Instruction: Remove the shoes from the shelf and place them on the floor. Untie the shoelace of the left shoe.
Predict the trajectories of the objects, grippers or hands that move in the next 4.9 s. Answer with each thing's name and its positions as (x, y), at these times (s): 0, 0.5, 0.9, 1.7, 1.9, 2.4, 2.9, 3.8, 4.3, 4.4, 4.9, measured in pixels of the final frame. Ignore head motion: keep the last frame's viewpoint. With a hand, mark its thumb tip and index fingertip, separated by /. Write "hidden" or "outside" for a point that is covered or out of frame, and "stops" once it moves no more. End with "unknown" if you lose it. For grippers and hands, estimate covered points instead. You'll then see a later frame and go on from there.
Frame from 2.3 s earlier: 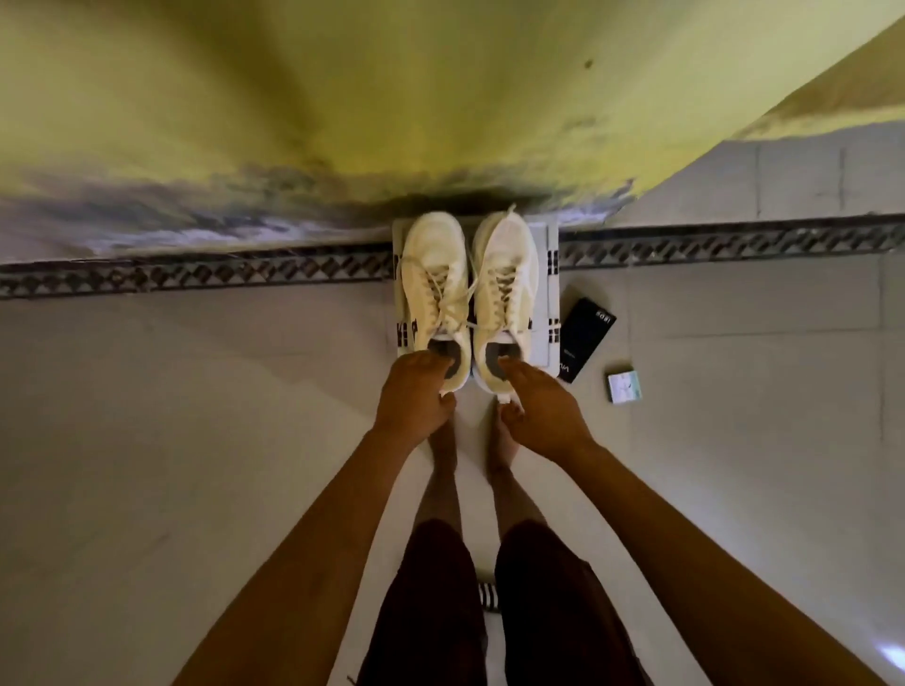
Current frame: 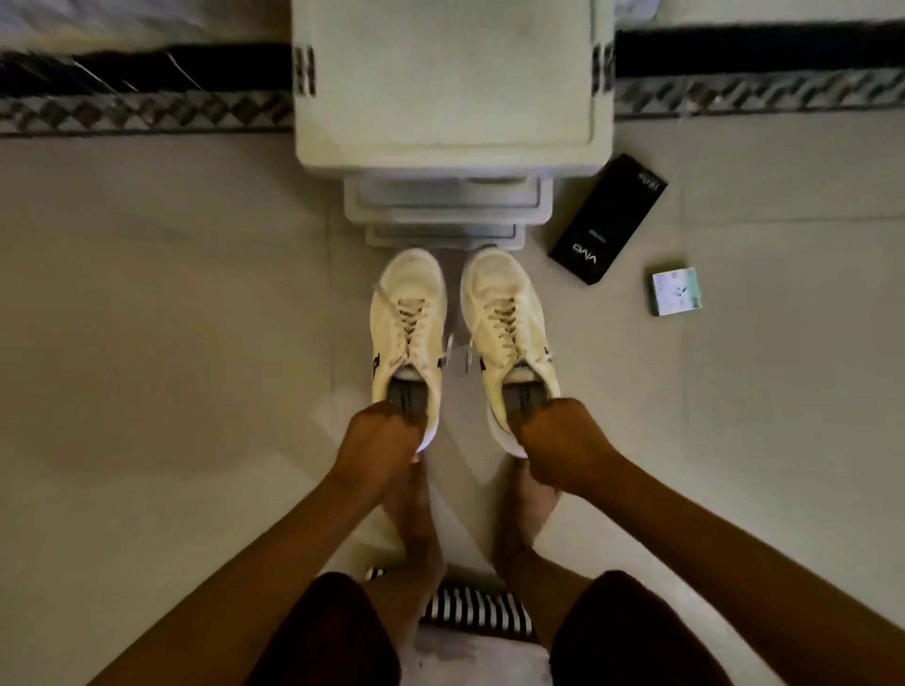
white sneaker: (508, 344) (492, 344) (483, 357) stops
white shoelace: (410, 327) (411, 334) (408, 342) (406, 350) stops
left hand: (384, 507)/(396, 476) (380, 454)/(401, 437) (405, 444)/(416, 406) (386, 387)/(390, 355) (403, 382)/(410, 331) (400, 388)/(403, 336) (413, 374)/(394, 343) (407, 374)/(399, 367) (412, 373)/(406, 362) (413, 384)/(403, 371) (413, 379)/(409, 364)
right hand: (552, 467)/(533, 403) (510, 439)/(504, 420) (485, 422)/(476, 393) (446, 406)/(432, 369) (432, 396)/(411, 354) (417, 391)/(426, 354) (407, 375)/(431, 355) (419, 378)/(427, 341) (423, 385)/(438, 360) (419, 383)/(435, 358) (418, 375)/(427, 335)

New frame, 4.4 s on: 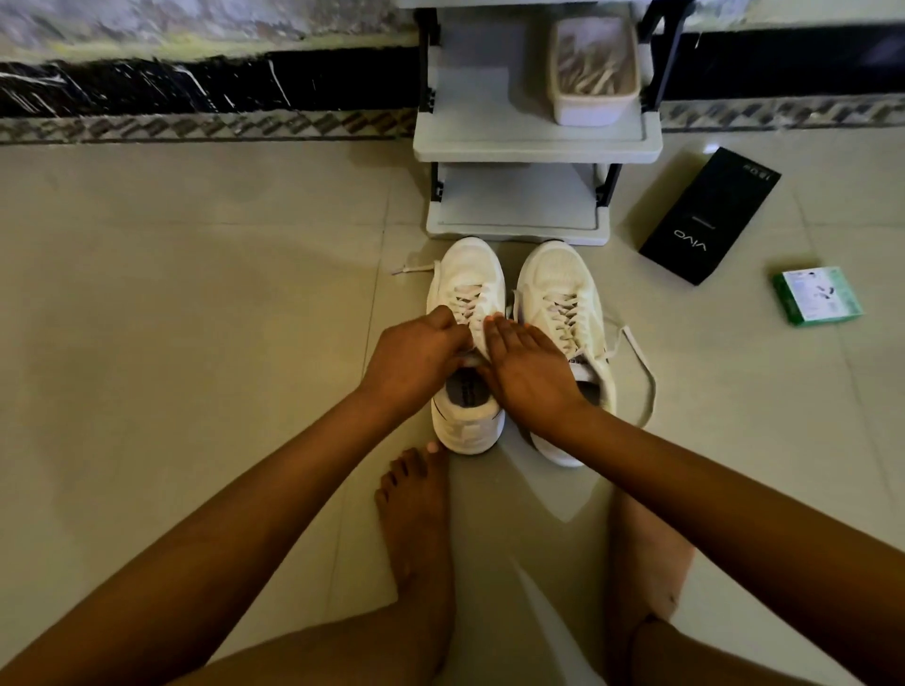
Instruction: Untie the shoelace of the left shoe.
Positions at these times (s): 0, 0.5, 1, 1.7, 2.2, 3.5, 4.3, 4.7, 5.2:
white shoelace: (470, 314) (467, 315) (466, 315) (474, 326) (476, 333) (477, 333) (489, 333) (484, 337) (481, 328)
left hand: (473, 364)/(461, 347) (475, 355)/(470, 340) (472, 355)/(470, 338) (468, 350)/(473, 342) (466, 349)/(470, 340) (446, 381)/(461, 353) (485, 352)/(493, 344) (463, 356)/(471, 347) (447, 374)/(463, 354)
right hand: (481, 371)/(501, 351) (480, 357)/(494, 310) (478, 357)/(490, 310) (484, 358)/(495, 311) (481, 358)/(492, 310) (478, 357)/(487, 307) (484, 361)/(487, 327) (488, 368)/(504, 353) (501, 392)/(509, 350)

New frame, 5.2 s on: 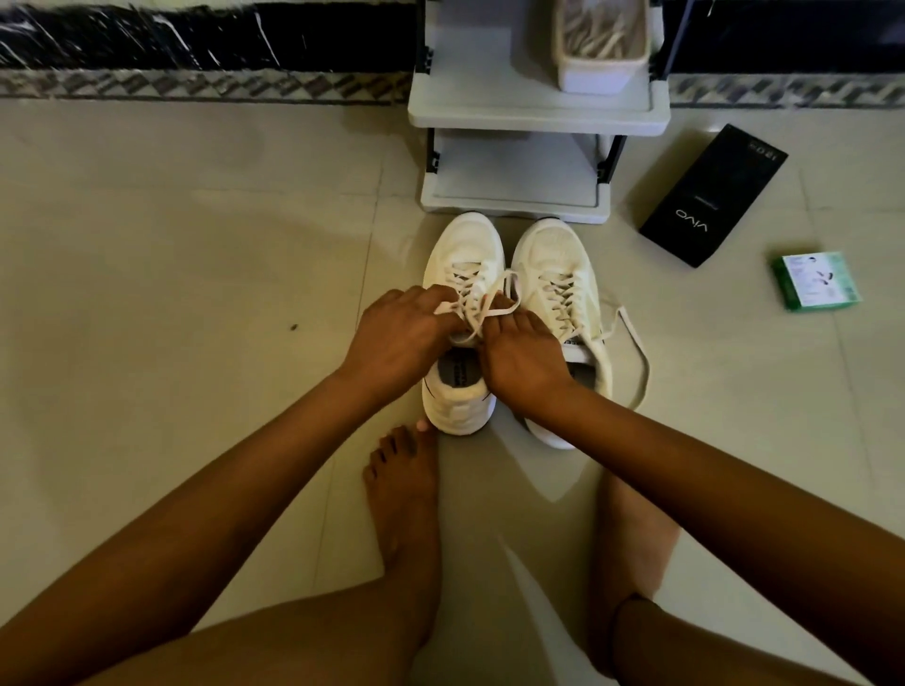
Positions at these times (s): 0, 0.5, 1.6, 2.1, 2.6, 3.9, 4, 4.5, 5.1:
white shoelace: (475, 304) (493, 289) (476, 305) (469, 305) (466, 302) (462, 292) (463, 296) (447, 300) (461, 296)
left hand: (439, 351)/(455, 331) (514, 302)/(516, 283) (453, 332)/(458, 322) (449, 341)/(432, 300) (443, 338)/(435, 310) (442, 315)/(445, 274) (451, 344)/(455, 300) (458, 340)/(452, 312) (457, 339)/(452, 311)
right hand: (494, 371)/(503, 328) (489, 366)/(496, 323) (488, 351)/(499, 335) (493, 353)/(502, 321) (491, 362)/(498, 319) (466, 320)/(486, 298) (464, 313)/(483, 283) (469, 338)/(475, 315) (476, 342)/(483, 333)

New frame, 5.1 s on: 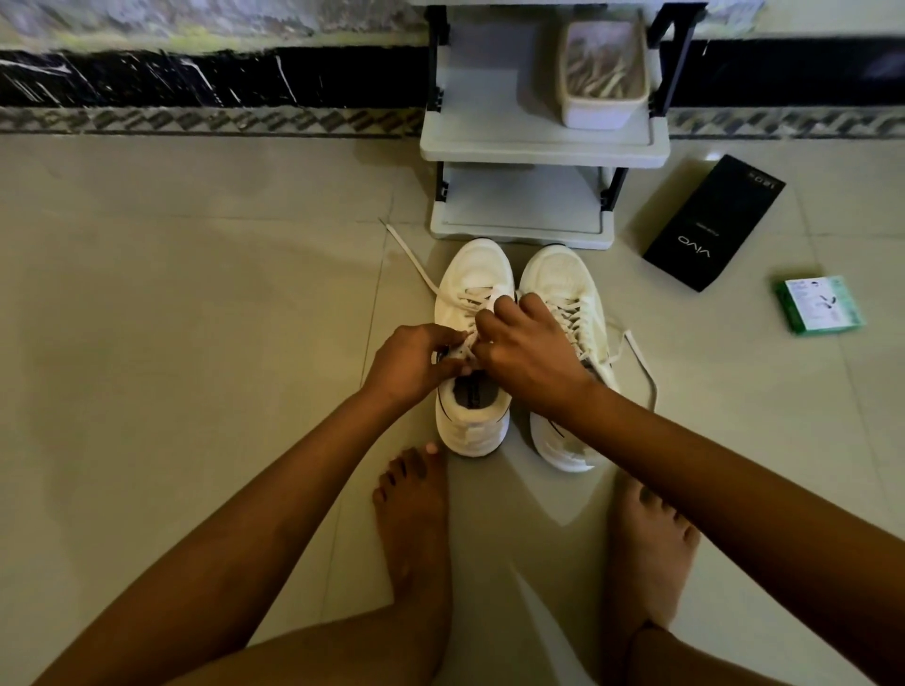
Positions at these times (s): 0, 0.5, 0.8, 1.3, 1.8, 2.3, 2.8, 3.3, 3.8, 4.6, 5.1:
white sneaker: (574, 349) (574, 349) (574, 349) (574, 349) (574, 349) (574, 349) (574, 349) (574, 349) (574, 349) (578, 362) (599, 351)
left hand: (467, 362)/(461, 335) (475, 359)/(471, 341) (470, 366)/(466, 343) (472, 364)/(460, 346) (472, 360)/(456, 348) (473, 361)/(458, 343) (478, 362)/(450, 346) (475, 360)/(459, 344) (478, 364)/(465, 339) (445, 357)/(441, 334) (445, 351)/(437, 334)
right hand: (486, 366)/(492, 358) (472, 367)/(470, 344) (459, 346)/(465, 348) (471, 364)/(475, 339) (457, 356)/(460, 340) (475, 355)/(476, 344) (496, 382)/(499, 366) (478, 369)/(474, 339) (476, 356)/(473, 352) (531, 390)/(540, 305) (569, 360)/(597, 287)

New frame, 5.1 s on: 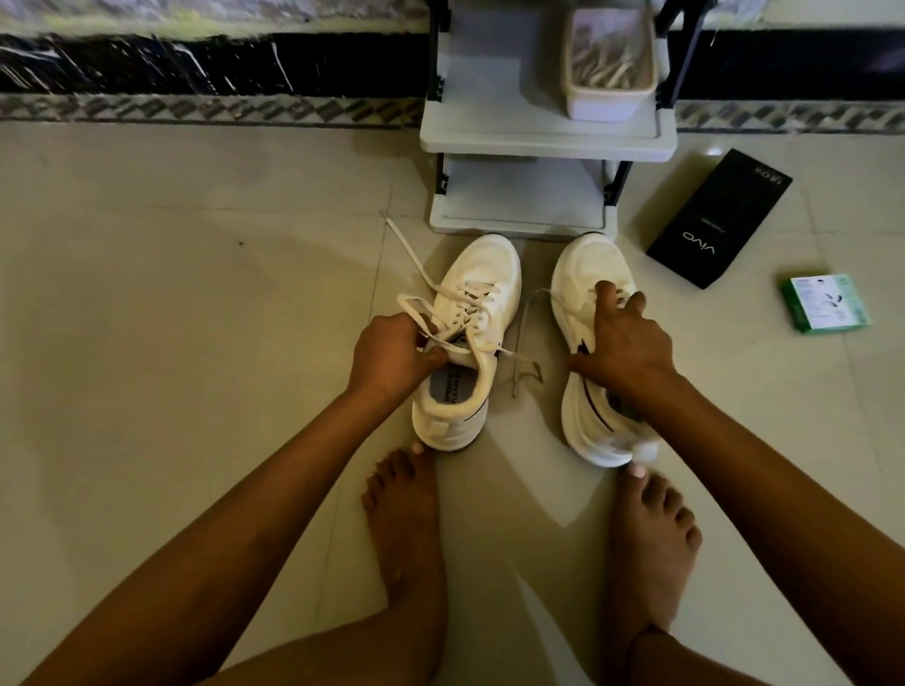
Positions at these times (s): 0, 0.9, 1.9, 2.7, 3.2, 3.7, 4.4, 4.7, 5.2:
white sneaker: (602, 349) (622, 345) stops
white shoelace: (460, 317) (464, 314) (467, 317) (473, 317) (484, 325) (486, 324) (482, 319) (477, 316) (482, 309)
left hand: (445, 348)/(436, 330) (475, 358)/(456, 342) (474, 358)/(455, 337) (471, 348)/(456, 333) (474, 350)/(457, 340) (478, 351)/(459, 340) (478, 346)/(462, 336) (476, 347)/(460, 340) (478, 353)/(462, 325)
right hand: (571, 358)/(600, 283) (464, 346)/(464, 320) (472, 344)/(477, 331) (477, 338)/(485, 336) (496, 357)/(517, 329) (503, 349)/(517, 332) (503, 369)/(499, 344) (482, 357)/(486, 345) (489, 350)/(505, 278)

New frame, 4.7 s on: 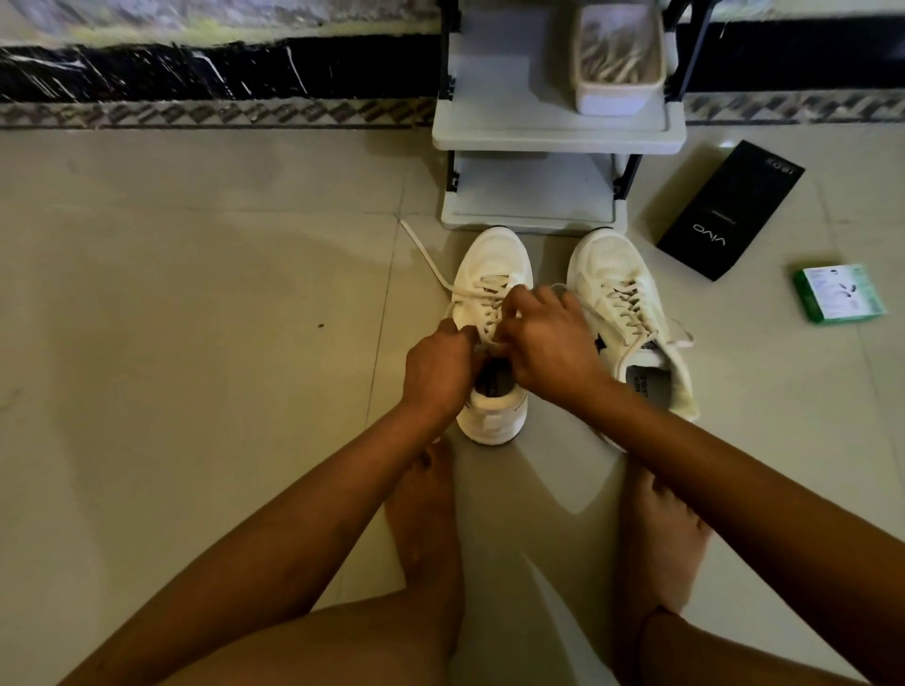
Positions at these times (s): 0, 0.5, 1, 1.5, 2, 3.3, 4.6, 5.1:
white shoelace: (489, 310) (495, 303) (491, 312) (502, 304) (504, 306) (504, 310) (510, 328) (512, 328)
left hand: (489, 340)/(472, 334) (490, 346)/(474, 319) (471, 355)/(456, 336) (495, 328)/(494, 321) (495, 326)/(494, 321) (501, 307)/(507, 307) (490, 332)/(494, 321) (484, 347)/(496, 318)
right hand: (495, 349)/(498, 338) (501, 342)/(516, 272) (506, 345)/(516, 282) (502, 356)/(514, 306) (503, 353)/(513, 306) (503, 357)/(509, 307) stops

